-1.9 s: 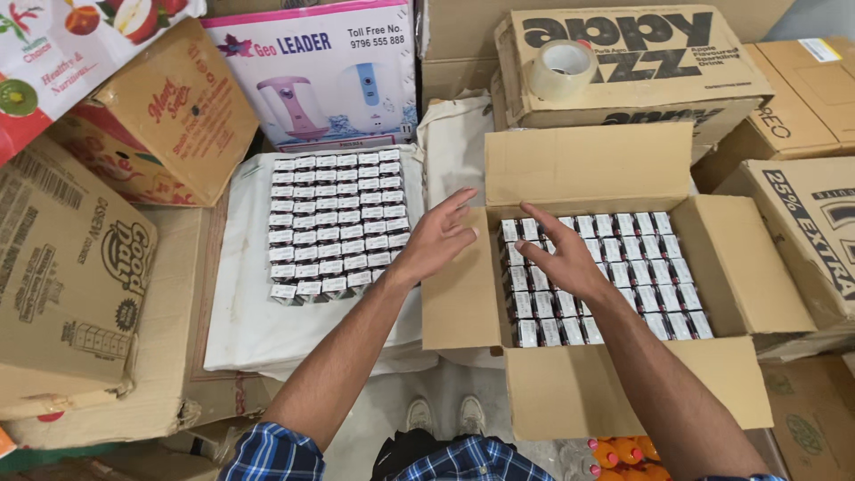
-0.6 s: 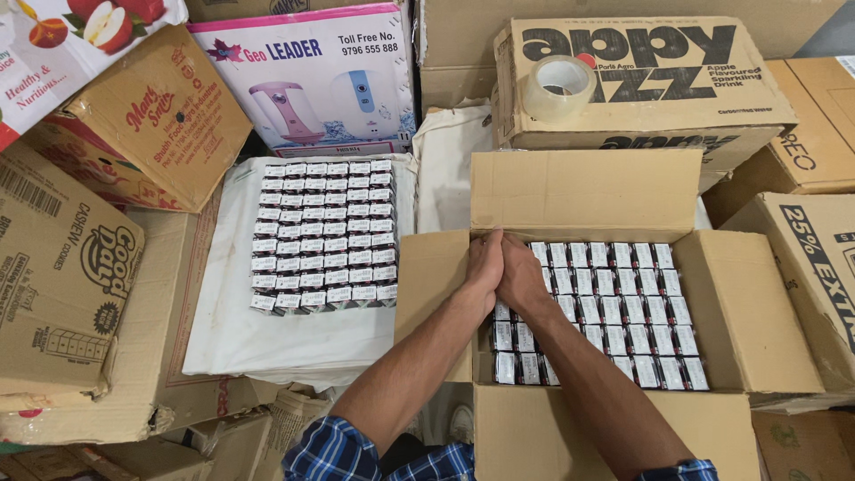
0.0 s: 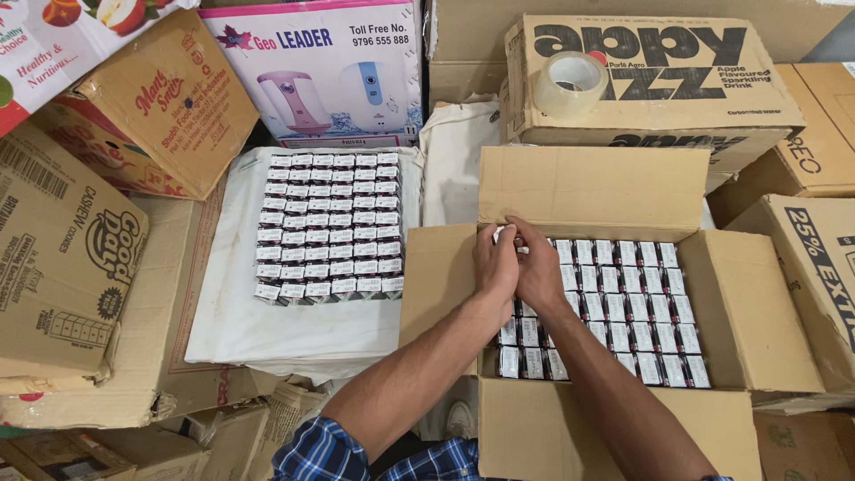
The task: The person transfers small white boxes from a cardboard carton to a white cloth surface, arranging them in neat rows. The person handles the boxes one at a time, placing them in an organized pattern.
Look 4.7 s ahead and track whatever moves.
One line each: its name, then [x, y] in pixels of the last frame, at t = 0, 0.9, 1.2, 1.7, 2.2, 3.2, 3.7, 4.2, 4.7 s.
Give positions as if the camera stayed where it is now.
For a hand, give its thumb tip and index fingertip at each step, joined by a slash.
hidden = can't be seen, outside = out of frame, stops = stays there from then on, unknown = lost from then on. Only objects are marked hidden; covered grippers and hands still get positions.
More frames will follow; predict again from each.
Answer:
small white box: [505, 235] [422, 229] [373, 229] [347, 226] [351, 197] [377, 165] [379, 157] stops
left hand: [518, 226]/[500, 227] [417, 222]/[411, 214] [363, 227]/[357, 226] [331, 222]/[327, 226] [337, 188]/[333, 196] [336, 157]/[344, 158] [328, 134]/[356, 143] [331, 146]/[347, 154] [333, 187]/[345, 170]
right hand: [506, 256]/[509, 218] [412, 252]/[412, 210] [370, 252]/[364, 221] [343, 242]/[334, 214] [349, 207]/[341, 182] [379, 169]/[374, 147] [382, 160]/[379, 141] [381, 161]/[379, 136] [352, 181]/[372, 137]

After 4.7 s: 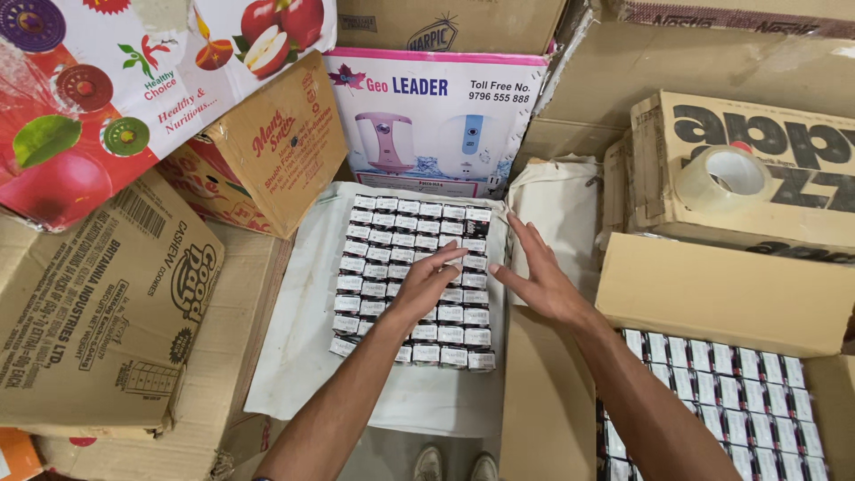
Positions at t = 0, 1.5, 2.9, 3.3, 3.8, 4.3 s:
small white box: [611, 368] [611, 368] [646, 348] [617, 328] [519, 301] [486, 283]
left hand: [459, 268]/[469, 247] [681, 370]/[641, 357] [670, 365]/[625, 347] [652, 369]/[572, 320] [534, 323]/[500, 301] [481, 279]/[460, 271]
right hand: [489, 270]/[509, 218] [655, 399]/[646, 368] [682, 393]/[691, 357] [656, 382]/[669, 352] [539, 362]/[548, 309] [498, 307]/[494, 274]

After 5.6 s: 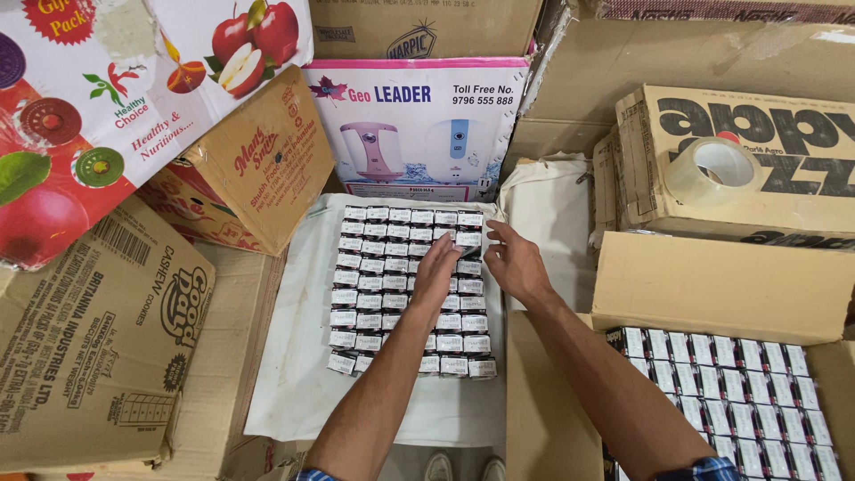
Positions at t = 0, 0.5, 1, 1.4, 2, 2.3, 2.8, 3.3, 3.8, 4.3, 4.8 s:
small white box: [623, 408] [623, 408] [623, 408] [623, 408] [625, 406] [622, 404] [646, 380] [645, 367] [541, 337] [484, 301] [473, 263]
left hand: [461, 247]/[448, 236] [486, 315]/[482, 270] [582, 402]/[588, 337] [713, 446]/[653, 387] [689, 405]/[643, 385] [682, 404]/[649, 386] [712, 429]/[651, 374] [684, 412]/[610, 350] [553, 369]/[505, 315] [477, 303]/[435, 272] [446, 248]/[456, 255]
right hand: [491, 253]/[488, 224] [531, 304]/[524, 267] [627, 393]/[619, 339] [652, 440]/[639, 407] [630, 428]/[627, 396] [623, 426]/[622, 395] [634, 417]/[641, 405] [666, 410]/[688, 370] [553, 397]/[543, 324] [495, 326]/[484, 288] [483, 276]/[481, 249]

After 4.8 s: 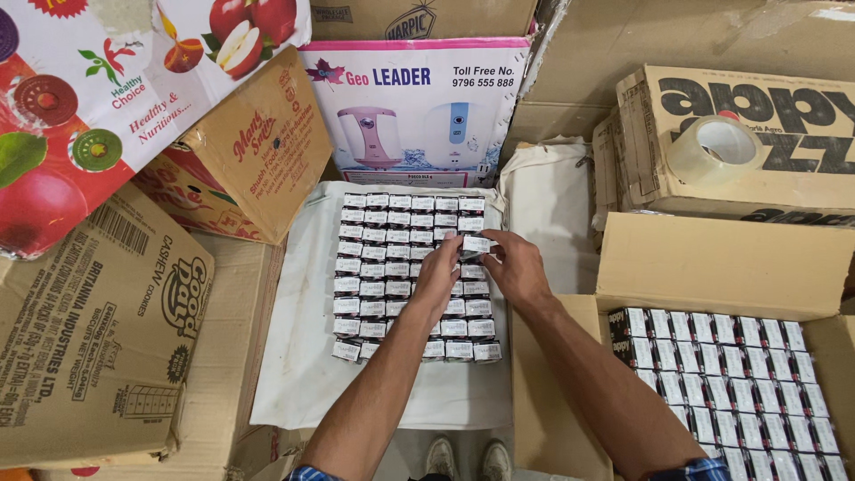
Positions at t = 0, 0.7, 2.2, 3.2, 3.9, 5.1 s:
small white box: [636, 322] [636, 322] [636, 322] [633, 327] [597, 309] [542, 306]
left hand: [450, 230]/[459, 238] [443, 228]/[450, 234] [624, 411]/[619, 330] [677, 337]/[639, 331] [630, 332]/[611, 314] [559, 332]/[515, 298]
right hand: [487, 259]/[483, 232] [489, 251]/[479, 228] [684, 399]/[673, 341] [650, 376]/[652, 341] [644, 367]/[638, 335] [573, 350]/[569, 302]

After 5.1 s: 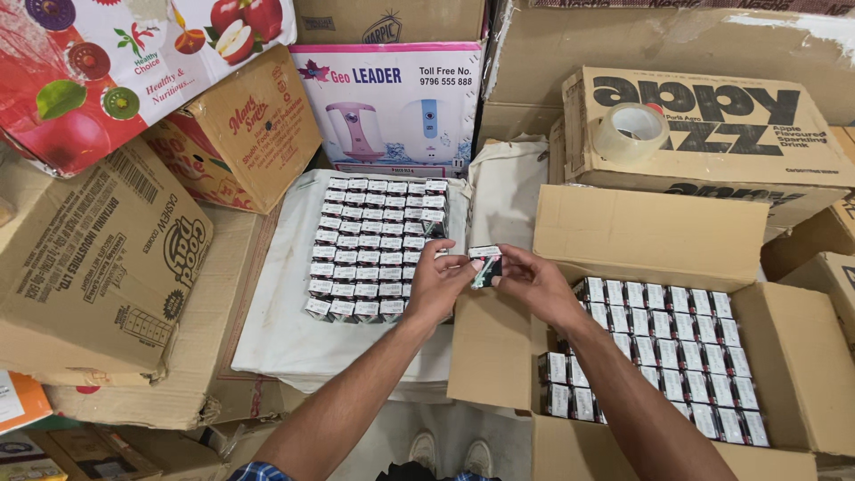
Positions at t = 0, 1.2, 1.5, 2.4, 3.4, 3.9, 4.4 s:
small white box: [485, 262] [433, 232] stops
small white box: [597, 315] [597, 315] [597, 315] hidden [579, 315] [561, 307] [566, 309]
left hand: [480, 264]/[452, 244] [403, 212]/[419, 223] [402, 216]/[414, 220] [440, 283]/[454, 230] [607, 353]/[595, 306] [579, 322]/[558, 292] [577, 323]/[576, 306]
right hand: [498, 287]/[499, 250] [447, 242]/[445, 220] [447, 242]/[445, 217] [503, 275]/[499, 234] [595, 343]/[599, 312] [603, 353]/[586, 310] [601, 346]/[593, 305]

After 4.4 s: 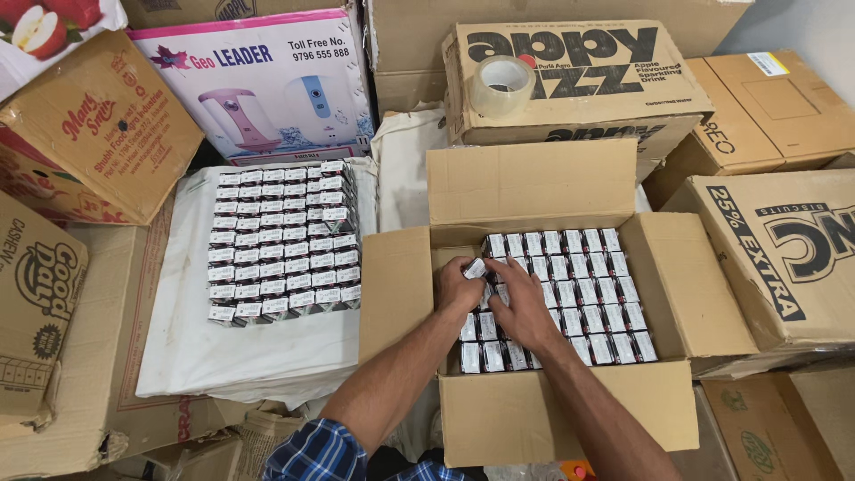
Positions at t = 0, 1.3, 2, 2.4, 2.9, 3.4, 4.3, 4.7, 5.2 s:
small white box: [474, 270] [382, 227] [331, 232] stops
left hand: [478, 281]/[477, 265] [356, 226]/[349, 210] [272, 217]/[304, 226] [275, 219]/[307, 227] [287, 234]/[290, 214] [280, 268]/[284, 217] [466, 297]/[475, 278] [489, 310]/[487, 259] [482, 302]/[481, 250]
right hand: [495, 299]/[484, 261] [379, 249]/[384, 214] [332, 240]/[333, 216] [333, 241]/[334, 218] [334, 239]/[333, 218] [342, 258]/[348, 212] [500, 307]/[494, 274] stops

